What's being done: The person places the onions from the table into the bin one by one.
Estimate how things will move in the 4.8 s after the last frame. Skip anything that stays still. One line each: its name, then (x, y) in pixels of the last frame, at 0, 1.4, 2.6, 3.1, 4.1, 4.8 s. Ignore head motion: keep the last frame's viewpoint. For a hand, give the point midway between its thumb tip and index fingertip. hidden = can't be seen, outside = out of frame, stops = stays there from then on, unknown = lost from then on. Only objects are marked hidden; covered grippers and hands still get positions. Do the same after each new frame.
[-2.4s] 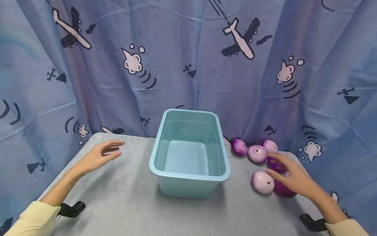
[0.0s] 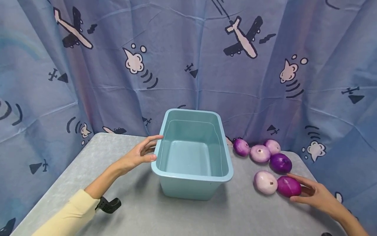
magenta onion: (289, 187) (273, 158) (224, 138) (180, 174) stops
left hand: (167, 146) (168, 141) (170, 138) stops
right hand: (295, 185) (280, 157) (231, 136) (235, 137) (265, 152) (281, 168)

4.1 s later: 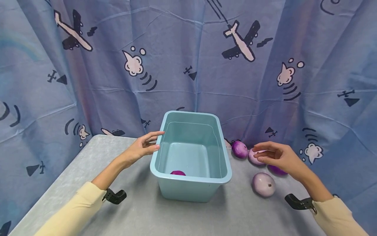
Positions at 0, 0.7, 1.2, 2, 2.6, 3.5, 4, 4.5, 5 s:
pale pink onion: (263, 185) (263, 185) (263, 185) (262, 185) (265, 170) (256, 146) (248, 136) (234, 130) (216, 130)
right hand: (263, 154) (280, 170) (273, 179) (267, 182) (270, 167) (263, 144) (255, 135) (241, 129) (222, 129)

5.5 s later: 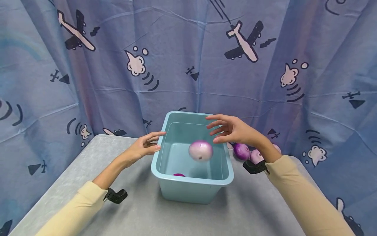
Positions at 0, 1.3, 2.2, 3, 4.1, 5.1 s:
pale pink onion: (201, 151) (202, 177) stops
right hand: (216, 130) (267, 148) (288, 158) (295, 163) (285, 165) (292, 163)

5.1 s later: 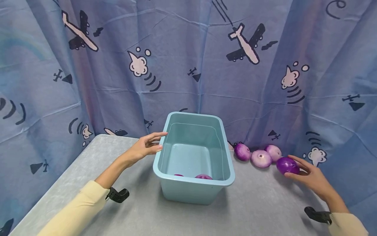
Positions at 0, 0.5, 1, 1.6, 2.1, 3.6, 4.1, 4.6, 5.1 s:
dark purple onion: (287, 167) (282, 161) (273, 154) (259, 146) (242, 134) (175, 165) stops
right hand: (292, 164) (288, 157) (279, 152) (265, 144) (249, 132) (226, 133) (237, 136) (249, 143) (263, 150)

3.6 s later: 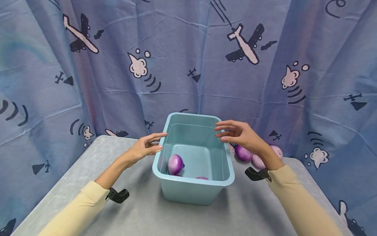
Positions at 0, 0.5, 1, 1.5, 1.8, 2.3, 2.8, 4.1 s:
right hand: (225, 133) (236, 137) (249, 144) (264, 151) (273, 154) (283, 157) (284, 160) (273, 156)

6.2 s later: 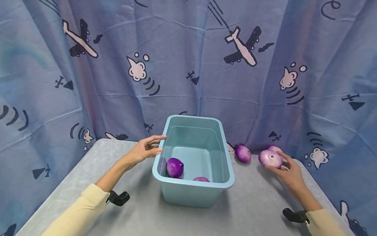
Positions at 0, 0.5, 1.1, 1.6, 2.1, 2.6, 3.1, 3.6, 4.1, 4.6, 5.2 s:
light purple onion: (270, 159) (271, 153) (258, 143) (246, 138) (233, 134) (221, 133) (193, 167) stops
right hand: (278, 158) (279, 151) (266, 142) (255, 136) (243, 133) (231, 132) (231, 136) (240, 142) (251, 148) (260, 153) (260, 155)

